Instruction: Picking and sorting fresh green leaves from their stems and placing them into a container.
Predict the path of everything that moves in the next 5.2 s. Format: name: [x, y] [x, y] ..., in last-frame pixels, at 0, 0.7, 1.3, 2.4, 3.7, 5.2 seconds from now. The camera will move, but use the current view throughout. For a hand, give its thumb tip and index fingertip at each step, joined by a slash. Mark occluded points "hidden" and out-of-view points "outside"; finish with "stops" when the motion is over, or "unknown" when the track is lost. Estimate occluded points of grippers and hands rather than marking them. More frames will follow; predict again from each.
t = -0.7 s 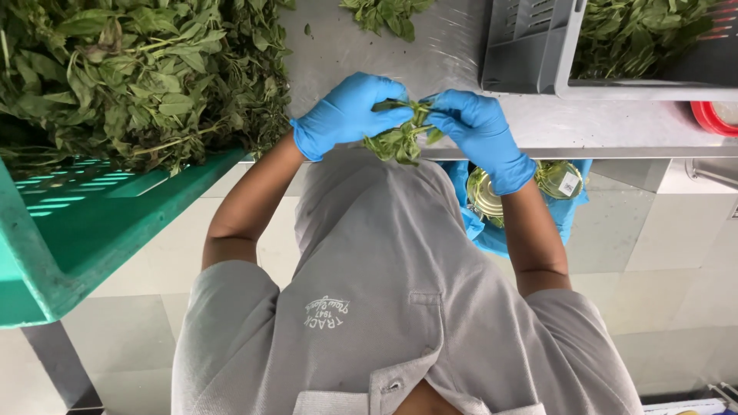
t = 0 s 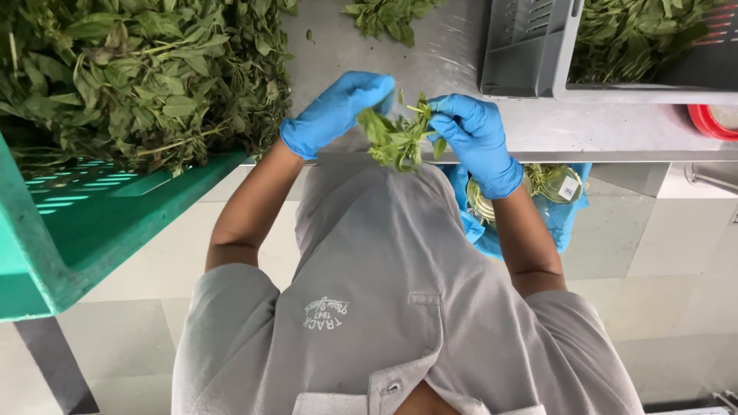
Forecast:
leafy green basil sprig: [399, 136] [392, 148] [393, 135] [404, 122] [410, 149] [354, 117]
left hand: [383, 90]/[379, 98] [393, 145]/[392, 141] [407, 145]/[394, 141] [412, 139]/[417, 132] [422, 165]/[416, 174] [361, 91]/[365, 110]
right hand: [436, 120]/[432, 106] [412, 149]/[412, 131] [412, 142]/[415, 130] [404, 145]/[408, 90] [432, 152]/[429, 158] [414, 148]/[428, 91]

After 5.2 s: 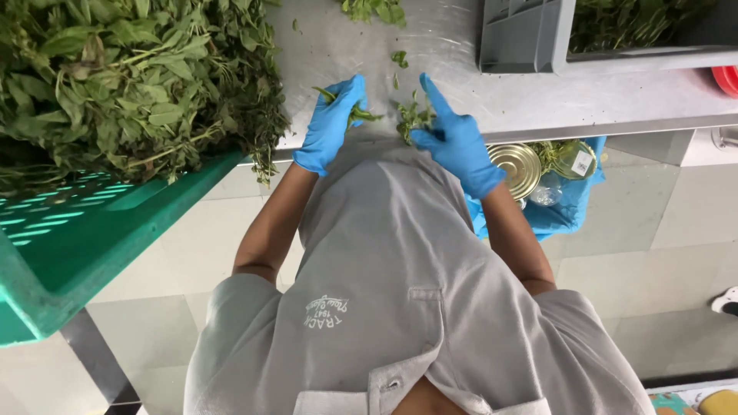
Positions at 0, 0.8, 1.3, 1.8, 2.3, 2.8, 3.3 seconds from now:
leafy green basil sprig: [352, 111] [437, 19] hidden hidden hidden hidden hidden
basil stem with small leaves: [412, 118] [413, 111] [504, 125] [583, 137] hidden hidden hidden
left hand: [357, 84]/[362, 103] outside unknown
right hand: [415, 139]/[425, 79] [394, 127]/[393, 93] [400, 134]/[395, 108] [552, 150]/[570, 134] [532, 79]/[457, 62] [429, 140]/[444, 66] [465, 90]/[494, 5]

